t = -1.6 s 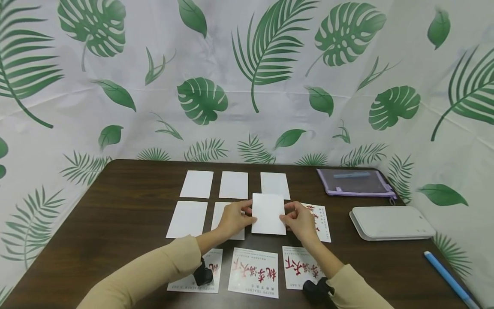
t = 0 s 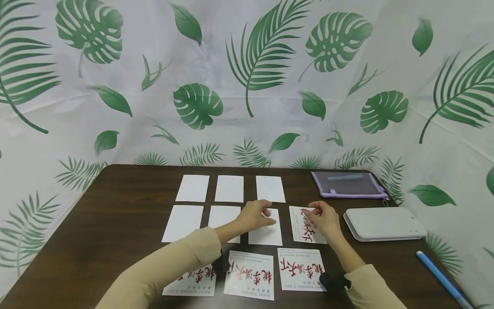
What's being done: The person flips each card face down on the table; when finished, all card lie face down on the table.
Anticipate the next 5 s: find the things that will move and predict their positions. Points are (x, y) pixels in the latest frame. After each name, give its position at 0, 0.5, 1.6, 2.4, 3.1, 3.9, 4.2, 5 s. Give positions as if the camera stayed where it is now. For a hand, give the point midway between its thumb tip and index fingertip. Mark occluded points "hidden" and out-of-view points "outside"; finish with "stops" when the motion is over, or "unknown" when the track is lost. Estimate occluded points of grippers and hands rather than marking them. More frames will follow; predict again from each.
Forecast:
white greeting card with red calligraphy: (307, 225) (307, 224) (308, 224) (298, 209) (294, 194) (300, 207) (305, 220) (307, 224)
left hand: (276, 213) (293, 213) (294, 215) (284, 193) (294, 177) (288, 211) (293, 223) (293, 228)
right hand: (310, 209) (319, 212) (322, 210) (312, 198) (303, 197) (315, 208) (321, 220) (322, 225)

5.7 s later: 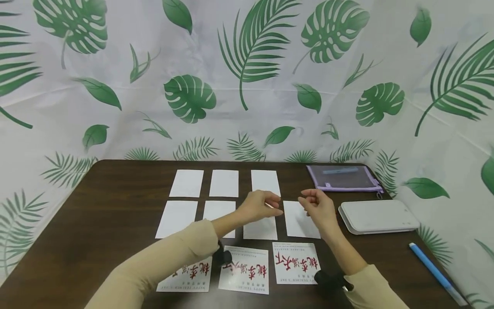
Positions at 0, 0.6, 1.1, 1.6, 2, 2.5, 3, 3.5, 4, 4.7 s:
white greeting card with red calligraphy: (188, 273) (188, 273) (188, 273) (180, 266) (180, 269) (187, 245) (202, 214) (198, 208) (191, 229) (175, 264)
left hand: (282, 208) (207, 229) (174, 247) (171, 254) (171, 253) (178, 228) (192, 215) (188, 206) (175, 227) (161, 257)
right hand: (302, 198) (234, 223) (210, 247) (209, 251) (210, 250) (216, 224) (199, 230) (222, 209) (218, 226) (205, 257)

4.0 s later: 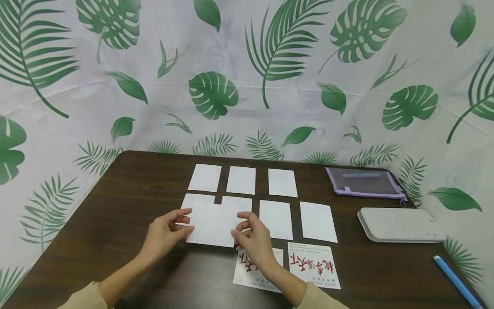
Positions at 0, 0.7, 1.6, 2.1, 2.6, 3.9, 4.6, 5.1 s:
white greeting card with red calligraphy: (212, 225) (195, 257) (199, 255) stops
white greeting card with red calligraphy: (257, 269) (257, 269) (257, 269) (257, 269) (260, 266) (257, 224) (255, 212) (257, 214)
left hand: (195, 221) (180, 249) (187, 241) (240, 248) (246, 252) (243, 217) (246, 205) (239, 213)
right hand: (236, 223) (222, 252) (235, 242) (273, 248) (278, 254) (258, 233) (272, 215) (279, 214)

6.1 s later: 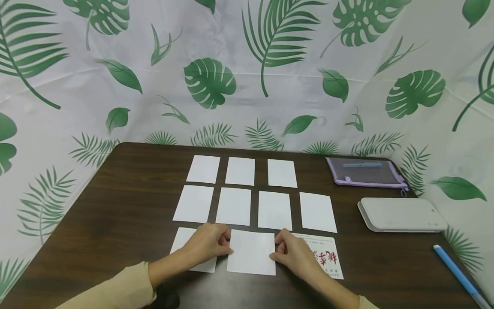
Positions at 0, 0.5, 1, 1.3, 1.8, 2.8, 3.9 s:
white greeting card with red calligraphy: (319, 256) (319, 256) (319, 256) (317, 256) (318, 255) (313, 245) (300, 203)
left hand: (233, 245) (233, 244) (282, 240) (295, 243) (299, 244) (296, 226) (296, 197)
right hand: (275, 249) (276, 248) (319, 237) (330, 241) (331, 243) (332, 229) (317, 209)

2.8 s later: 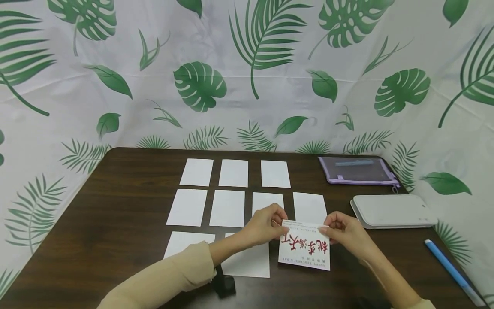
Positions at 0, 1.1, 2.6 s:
white greeting card with red calligraphy: (305, 245) (291, 203) (302, 249)
left hand: (288, 226) (287, 197) (281, 251)
right hand: (325, 228) (308, 208) (321, 244)

